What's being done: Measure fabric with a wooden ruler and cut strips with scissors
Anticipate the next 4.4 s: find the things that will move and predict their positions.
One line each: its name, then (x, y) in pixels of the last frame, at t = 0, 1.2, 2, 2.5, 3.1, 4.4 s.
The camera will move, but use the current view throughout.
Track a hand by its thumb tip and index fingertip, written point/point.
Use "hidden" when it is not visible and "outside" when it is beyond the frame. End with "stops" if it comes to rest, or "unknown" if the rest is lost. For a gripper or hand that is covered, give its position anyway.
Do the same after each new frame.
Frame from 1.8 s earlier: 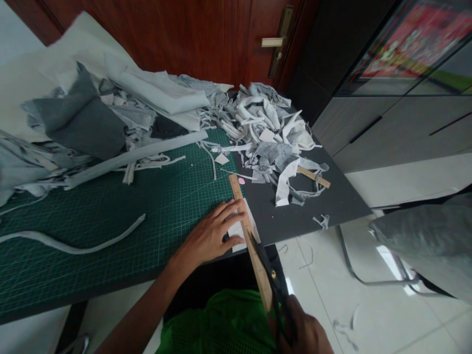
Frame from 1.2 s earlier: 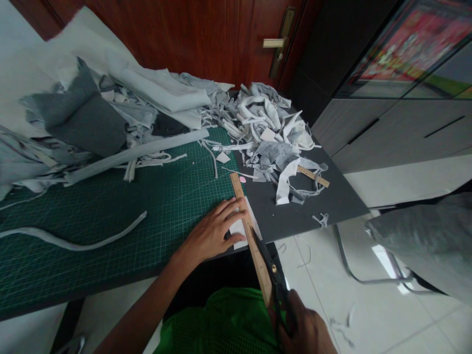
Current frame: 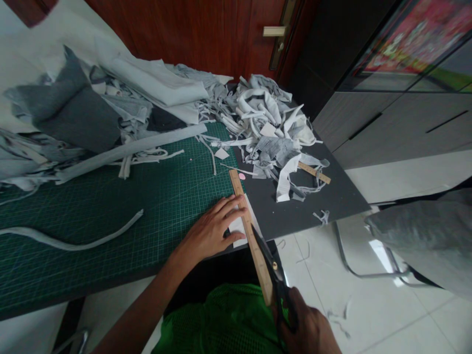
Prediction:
black scissors: (277, 272) (277, 273) (279, 272) (276, 269) (275, 260) (275, 259)
left hand: (244, 235)/(250, 212) (244, 235)/(249, 213) (243, 235)/(248, 213) (245, 235)/(246, 199) stops
right hand: (278, 311)/(281, 300) (279, 308)/(279, 305) (282, 308)/(286, 312) (281, 297)/(285, 306) (284, 297)/(283, 279) (283, 295)/(282, 282)

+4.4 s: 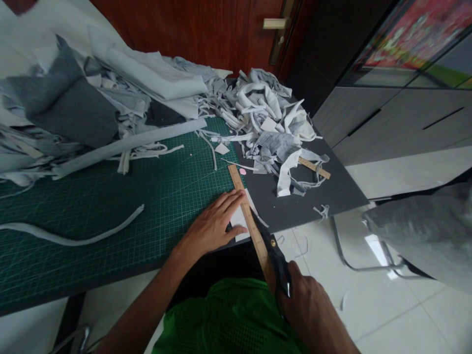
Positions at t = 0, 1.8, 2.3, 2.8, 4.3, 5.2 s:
black scissors: (276, 253) hidden (286, 273) (283, 270) (282, 265) (278, 262)

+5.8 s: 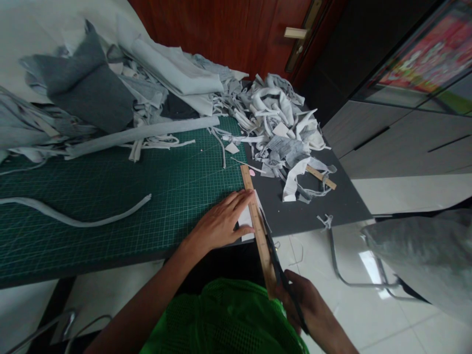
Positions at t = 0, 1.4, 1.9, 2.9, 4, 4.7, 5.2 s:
black scissors: (277, 264) (281, 259) (278, 254) hidden (276, 255) stops
right hand: (272, 288)/(277, 296) (278, 284)/(288, 293) (279, 284)/(287, 292) unknown

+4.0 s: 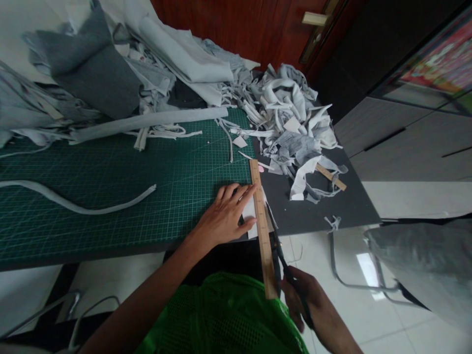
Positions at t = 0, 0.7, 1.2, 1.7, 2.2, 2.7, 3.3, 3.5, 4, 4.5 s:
left hand: (255, 218)/(258, 186) (255, 219)/(258, 186) (254, 219)/(259, 186) (255, 220)/(259, 186) (254, 219)/(259, 186) (254, 219)/(258, 186) (255, 219)/(259, 186) (255, 220)/(258, 186) (255, 219)/(263, 198) (254, 220)/(263, 198)
right hand: (274, 281)/(283, 289) (277, 280)/(279, 295) (275, 278)/(281, 289) (275, 274)/(275, 289) (275, 272)/(277, 284) (274, 270)/(277, 284) (268, 271)/(274, 280) (267, 270)/(274, 281) (270, 266)/(276, 281) (270, 268)/(281, 284)

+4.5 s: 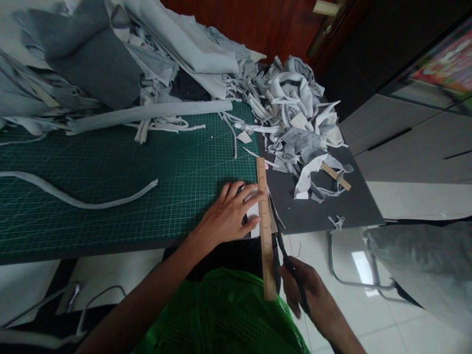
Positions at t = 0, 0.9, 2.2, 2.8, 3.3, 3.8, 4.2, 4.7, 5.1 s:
black scissors: (281, 244) (282, 244) (281, 238) (281, 236) stops
left hand: (258, 217)/(268, 196) (255, 219)/(261, 206) (255, 219)/(266, 199) stops
right hand: (274, 267)/(284, 283) (275, 268)/(281, 278) (273, 261)/(282, 269) (273, 260)/(281, 269) (272, 254)/(279, 263) unknown

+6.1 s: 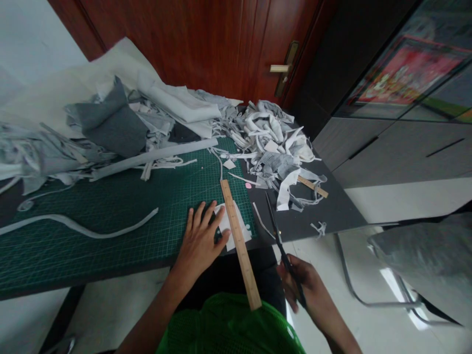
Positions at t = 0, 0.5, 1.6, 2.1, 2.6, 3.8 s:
black scissors: (280, 243) (264, 204) (199, 169) (205, 169) stops
wooden ruler: (240, 244) (189, 213) (197, 217) (200, 216) (200, 215) (198, 214)
white rectangular fabric piece: (232, 227) (175, 211) (191, 221) stops
left hand: (226, 230)/(225, 209) (176, 216)/(160, 204) (171, 227)/(167, 215) (167, 226)/(168, 215) (168, 225)/(168, 215) (169, 224)/(171, 212)
right hand: (277, 269)/(283, 277) (266, 229)/(272, 230) (212, 177)/(211, 181) unknown

